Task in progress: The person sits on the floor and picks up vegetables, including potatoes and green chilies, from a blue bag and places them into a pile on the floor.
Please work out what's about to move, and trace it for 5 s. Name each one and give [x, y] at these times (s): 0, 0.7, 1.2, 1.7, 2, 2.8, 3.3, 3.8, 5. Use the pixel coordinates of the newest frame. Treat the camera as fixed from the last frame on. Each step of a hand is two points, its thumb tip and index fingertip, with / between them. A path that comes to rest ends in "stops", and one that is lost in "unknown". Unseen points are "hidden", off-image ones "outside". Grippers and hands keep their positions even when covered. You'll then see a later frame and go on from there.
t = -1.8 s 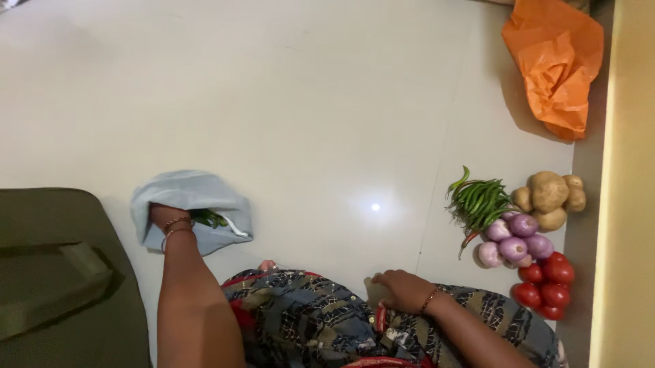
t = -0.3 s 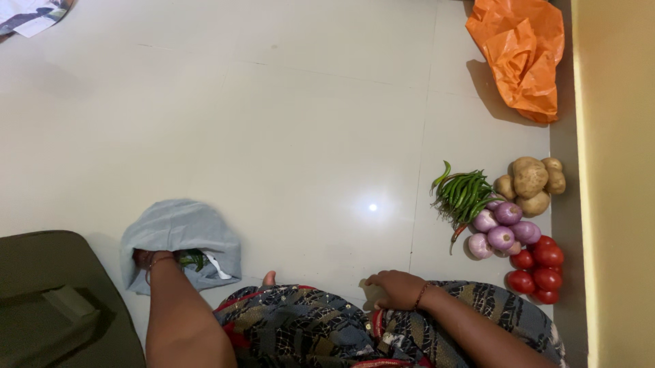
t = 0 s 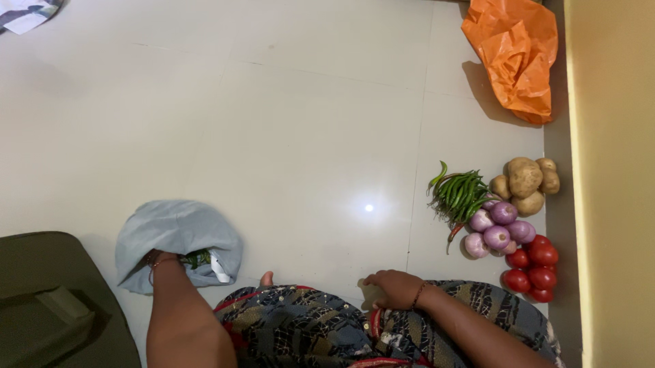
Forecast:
small yellow-brown potato: hidden hidden hidden hidden hidden [341, 252] [359, 259] [367, 264] [362, 251]
light blue cloth bag: [180, 243] [182, 241] [204, 252] [202, 258] [180, 251] stops
left hand: [176, 237]/[163, 242] [178, 208]/[164, 210] [202, 236]/[189, 234] [201, 235]/[182, 248] [182, 235]/[175, 254] [333, 237]/[340, 237] [343, 226]/[363, 237] [363, 241]/[371, 242] [355, 234]/[362, 241]
right hand: [376, 309]/[366, 285] [376, 305]/[366, 282] [377, 295]/[370, 276] [373, 283]/[369, 270] [372, 278]/[370, 265] [370, 262]/[366, 257] [355, 259]/[350, 252] [368, 236]/[347, 248] [357, 229]/[347, 230]

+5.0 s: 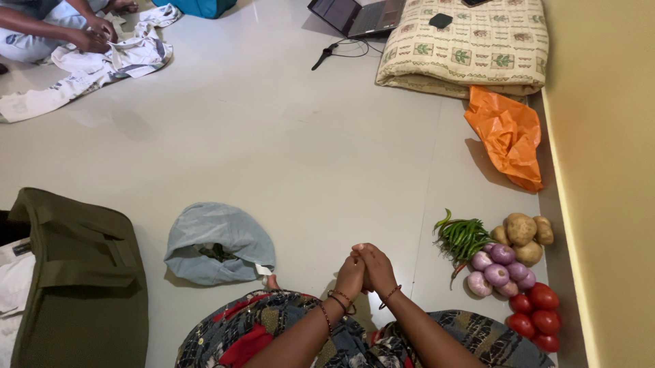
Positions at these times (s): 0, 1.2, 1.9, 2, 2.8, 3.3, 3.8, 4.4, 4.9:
small yellow-brown potato: [364, 271] [352, 265] [348, 255] [353, 267] [350, 251] [358, 265] [348, 256] [350, 270] [355, 271]
left hand: [360, 257]/[366, 267] [349, 239]/[357, 255] [340, 238]/[349, 241] [347, 245]/[359, 256] [345, 244]/[357, 250] [353, 246]/[355, 272] [339, 245]/[352, 262] [349, 251]/[361, 269] [360, 266]/[357, 285]
right hand: [361, 246]/[353, 250] [351, 253]/[345, 238] [362, 238]/[359, 232] [351, 246]/[344, 249] [348, 245]/[342, 235] [361, 238]/[344, 247] [348, 246]/[342, 240] [344, 250]/[341, 240] [346, 251]/[340, 253]

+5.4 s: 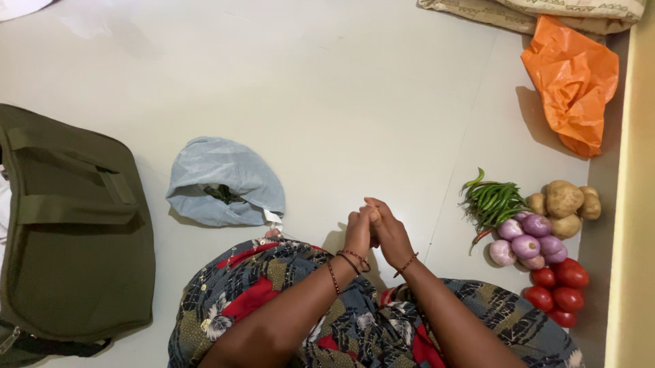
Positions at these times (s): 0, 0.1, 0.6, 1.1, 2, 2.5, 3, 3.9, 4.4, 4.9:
small yellow-brown potato: [372, 220] [377, 222] [381, 229] [366, 214] [372, 233] [373, 227] [386, 232] [383, 227] [380, 229] [395, 228]
left hand: [371, 205]/[372, 222] [374, 205]/[382, 215] [381, 213]/[384, 221] [369, 210]/[366, 205] [367, 211]/[376, 230] [371, 211]/[372, 219] [396, 220]/[386, 237] [371, 208]/[380, 232] [382, 212]/[385, 236] [405, 228]/[393, 225]
right hand: [375, 213]/[368, 202] [389, 205]/[373, 194] [394, 204]/[389, 201] [391, 203]/[393, 195] [371, 213]/[362, 207] [376, 213]/[367, 203] [401, 200]/[378, 196] [383, 207]/[369, 206] [377, 208]/[374, 197] [425, 192]/[390, 190]

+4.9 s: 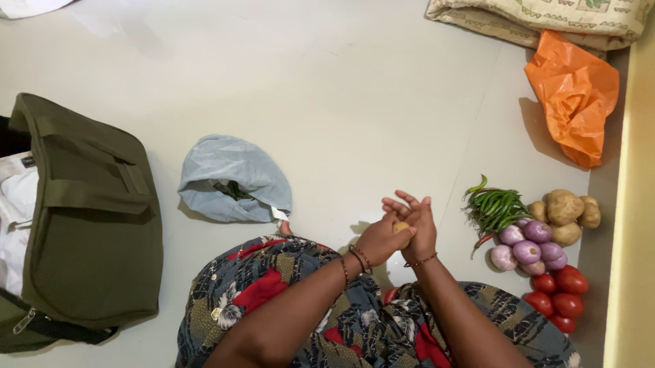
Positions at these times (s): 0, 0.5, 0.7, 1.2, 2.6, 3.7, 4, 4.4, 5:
small yellow-brown potato: [400, 231] [377, 215] [381, 221] [382, 217] [384, 226] stops
left hand: [411, 231]/[399, 228] [366, 201]/[380, 213] [371, 203]/[385, 223] [366, 204]/[384, 211] [380, 203]/[383, 232] [384, 207]/[391, 233] [385, 207]/[392, 235] [385, 207]/[389, 238] [380, 205]/[391, 228]
right hand: [431, 196]/[397, 194] [377, 220]/[373, 200] [379, 215]/[377, 201] [375, 222]/[381, 201] [388, 210]/[379, 205] [389, 210]/[380, 201] [388, 210]/[377, 207] stops

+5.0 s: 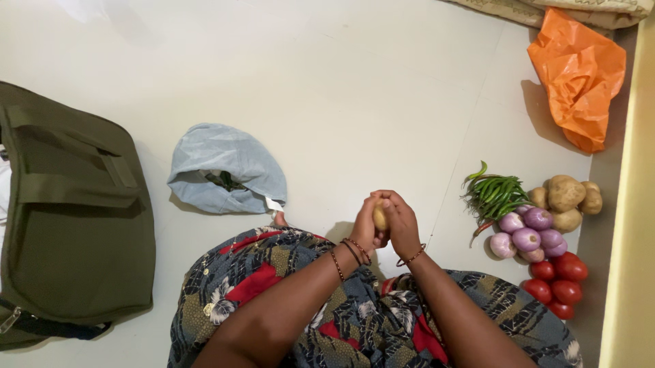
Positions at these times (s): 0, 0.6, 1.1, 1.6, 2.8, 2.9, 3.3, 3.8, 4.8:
small yellow-brown potato: [381, 217] [380, 212] [386, 223] [386, 225] [388, 212] [384, 206] [382, 209] [378, 210] [375, 202]
left hand: [376, 193]/[388, 216] [374, 193]/[385, 217] [389, 196]/[390, 228] [392, 225]/[387, 231] [378, 193]/[395, 213] [369, 190]/[390, 210] [371, 195]/[381, 221] [370, 192]/[379, 218] [364, 189]/[377, 208]
right hand: [386, 198]/[373, 196] [381, 203]/[374, 198] [395, 195]/[372, 207] [392, 195]/[382, 203] [398, 192]/[380, 195] [396, 193]/[376, 193] [379, 202]/[379, 197] [376, 204]/[373, 191] [373, 208]/[379, 186]

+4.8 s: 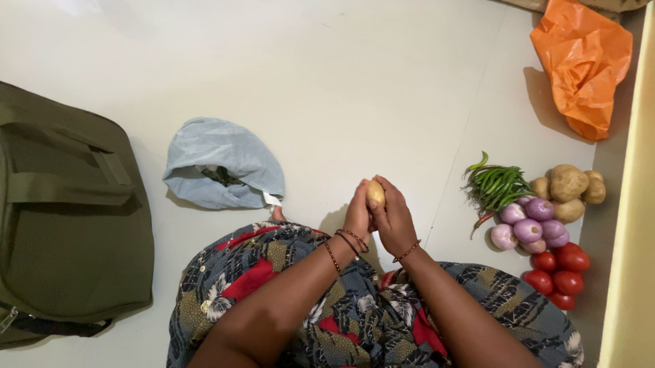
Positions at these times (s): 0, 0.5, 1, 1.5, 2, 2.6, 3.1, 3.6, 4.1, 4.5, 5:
small yellow-brown potato: [375, 194] [388, 214] [379, 204] [381, 208] [386, 205] [378, 202] [383, 207] [383, 214] [384, 208] [369, 191] [379, 207]
left hand: [364, 180]/[377, 200] [388, 192]/[392, 214] [372, 184]/[388, 204] [375, 193]/[376, 205] [377, 189]/[390, 208] [372, 185]/[385, 202] [372, 191]/[386, 217] [383, 190]/[383, 219] [378, 189]/[399, 191] [350, 182]/[373, 186] [376, 185]/[384, 211]
right hand: [373, 200]/[379, 178] [402, 186]/[378, 197] [387, 191]/[376, 191] [382, 191]/[375, 194] [388, 192]/[381, 184] [375, 197]/[371, 186] [391, 186]/[378, 194] [391, 185]/[372, 193] [399, 184]/[379, 192] [368, 195]/[374, 177] [385, 188]/[374, 185]

